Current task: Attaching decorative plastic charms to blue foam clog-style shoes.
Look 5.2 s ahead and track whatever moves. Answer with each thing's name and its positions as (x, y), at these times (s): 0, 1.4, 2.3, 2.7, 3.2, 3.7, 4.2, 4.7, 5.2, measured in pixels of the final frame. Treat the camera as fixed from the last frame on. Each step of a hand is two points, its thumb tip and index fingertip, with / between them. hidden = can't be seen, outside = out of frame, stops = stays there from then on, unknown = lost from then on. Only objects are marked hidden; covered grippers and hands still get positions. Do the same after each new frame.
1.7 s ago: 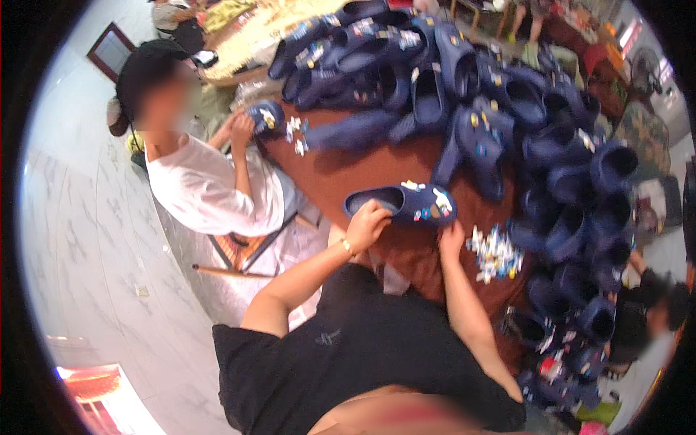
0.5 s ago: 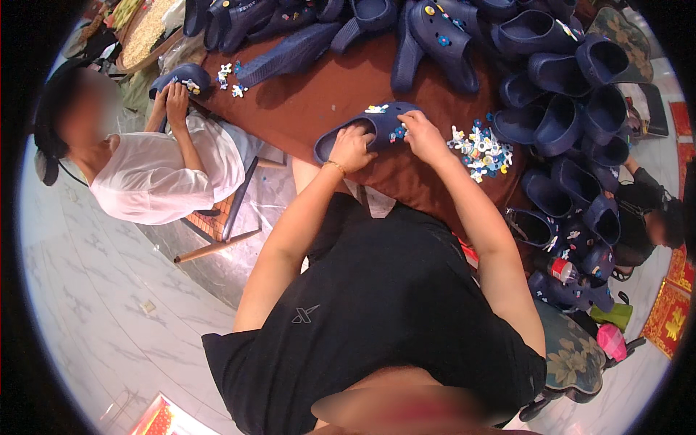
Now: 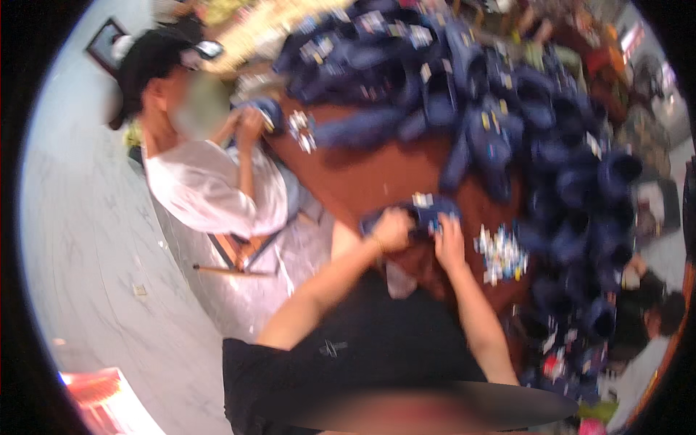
navy foam clog: (413, 215) (437, 198) (552, 88) (532, 100) stops
navy foam clog: (261, 112) (261, 112) (261, 112) (261, 112) (261, 112) (261, 112) (371, 10) (414, 215) (417, 214)
left hand: (405, 237)/(408, 230) (434, 228)/(428, 211) (388, 263)/(391, 245) (385, 255)/(388, 240) (365, 84)/(363, 61) (333, 39)/(334, 18) (340, 54)/(339, 46) (371, 230)/(371, 223) (413, 218)/(411, 217)
right hand: (438, 233)/(442, 216) (424, 259)/(436, 240) (530, 119)/(526, 124) (438, 214)/(438, 212) (433, 221)/(434, 218) (433, 225)/(433, 223) (433, 224)/(434, 222) (470, 216)/(467, 217) (452, 207)/(458, 200)

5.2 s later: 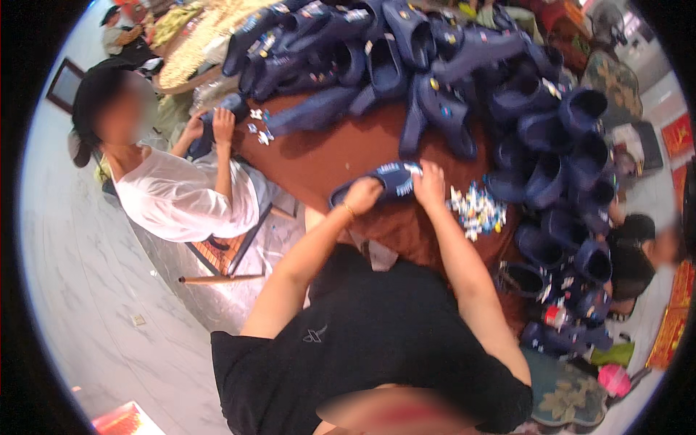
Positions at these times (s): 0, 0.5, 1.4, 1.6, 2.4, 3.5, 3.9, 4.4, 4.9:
blue lettering charm: (405, 187) (405, 187) (404, 190) (405, 190) (442, 198) stops
white cartoon figure charm: hidden hidden hidden hidden hidden (469, 189) (405, 199) (397, 192) (399, 193)
right hand: (417, 171)/(422, 163) (412, 173)/(420, 162) (411, 194)/(409, 178) (407, 198)/(412, 186) (457, 200)/(461, 196) (470, 199)/(473, 191) (408, 202)/(411, 197) (405, 193)/(407, 184) (408, 190)/(415, 180)

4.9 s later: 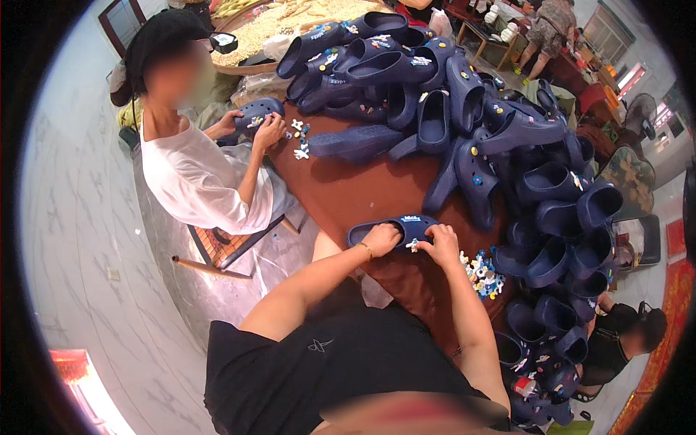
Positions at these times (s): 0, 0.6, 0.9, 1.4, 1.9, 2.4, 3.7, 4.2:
right hand: (421, 243)/(430, 235) (468, 264)/(471, 263) (465, 267)/(471, 265) (473, 259)/(475, 265) (480, 249)/(480, 250) (441, 223)/(441, 219) (441, 223)/(448, 220) (436, 228)/(448, 224)

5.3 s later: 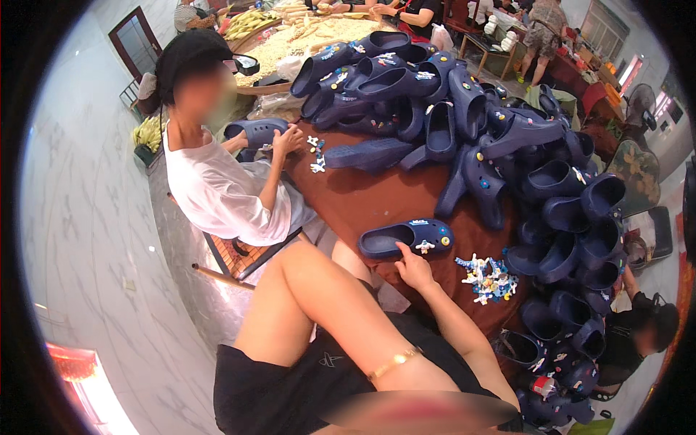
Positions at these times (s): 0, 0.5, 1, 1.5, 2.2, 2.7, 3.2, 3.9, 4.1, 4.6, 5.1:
navy foam clog: (408, 239) (417, 245) (595, 247) (597, 305) (590, 308) stops
navy foam clog: hidden hidden hidden hidden (376, 66) (376, 66) (379, 66) (412, 201) (406, 241) stops
white cartoon figure charm: hidden hidden hidden hidden hidden hidden hidden (447, 202) (447, 202) (436, 243) (435, 251)
left hand: outside (370, 259)/(380, 254) (307, 282)/(306, 276) (313, 336)/(311, 332) (385, 139)/(383, 122) (363, 77)/(353, 73) (366, 73)/(362, 73) (388, 217)/(389, 211) (384, 261)/(386, 256) (399, 253)/(399, 251) (401, 253)/(399, 251)
right hand: (397, 264)/(400, 243) (404, 262)/(417, 260) (593, 279)/(595, 275) (601, 311)/(603, 316) (426, 266)/(427, 260) (412, 267)/(413, 265) (412, 270)/(413, 269) (437, 251)/(432, 254) (459, 252)/(455, 251) (435, 249)/(441, 233) (435, 251)/(441, 247)

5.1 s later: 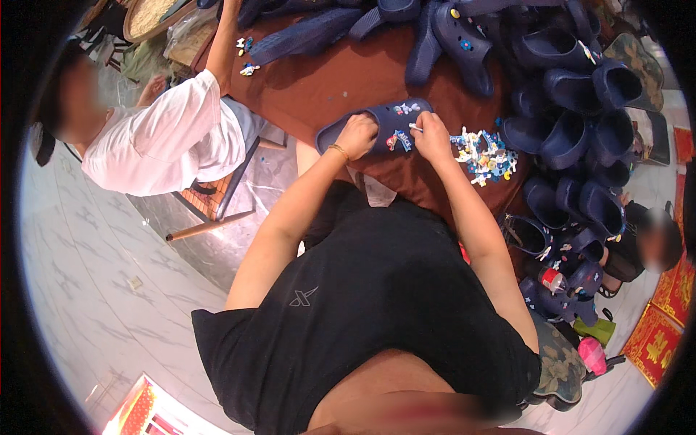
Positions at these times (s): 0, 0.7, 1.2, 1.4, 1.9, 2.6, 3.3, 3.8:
white cartoon figure charm: (415, 127) (450, 131) (473, 134) hidden hidden hidden hidden hidden
left hand: (375, 137)/(372, 135) (377, 137)/(373, 135) (373, 135)/(370, 133) (372, 135)/(371, 132) (371, 136)/(369, 134) (369, 135)/(365, 133) (377, 140)/(373, 140) (388, 143)/(385, 138)
right hand: (415, 129)/(422, 124) (411, 111)/(408, 103) (471, 136)/(480, 131) (487, 143)/(496, 141) (413, 137)/(413, 129) (406, 150)/(405, 145) (479, 152)/(483, 145) (461, 147)/(469, 144)

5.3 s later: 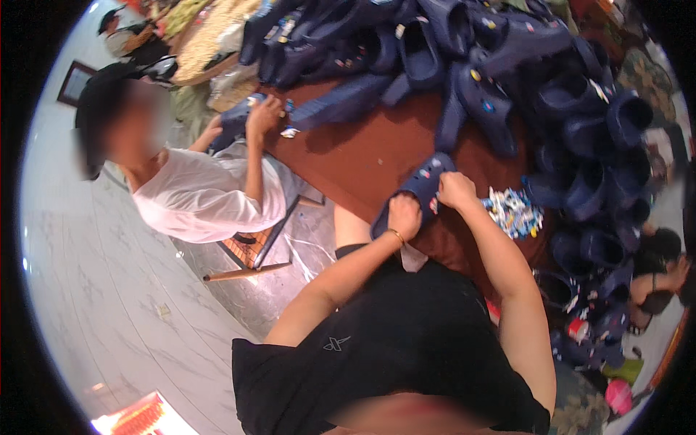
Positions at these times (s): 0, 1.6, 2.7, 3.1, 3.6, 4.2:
navy foam clog: (416, 194) (627, 250) (631, 260) stops
navy foam clog: (351, 13) (351, 13) (351, 13) (355, 19) (364, 80) (410, 199)
left hand: (418, 211)/(415, 208) (407, 225)/(411, 208) (341, 51)/(334, 32) (362, 40)/(357, 28) (365, 116)/(365, 108) (401, 209)/(410, 202)
right hand: (444, 189)/(445, 188) (632, 257)/(624, 249) (432, 216)/(433, 216) (432, 218)/(434, 219) (432, 216)/(433, 216) (470, 183)/(470, 177)

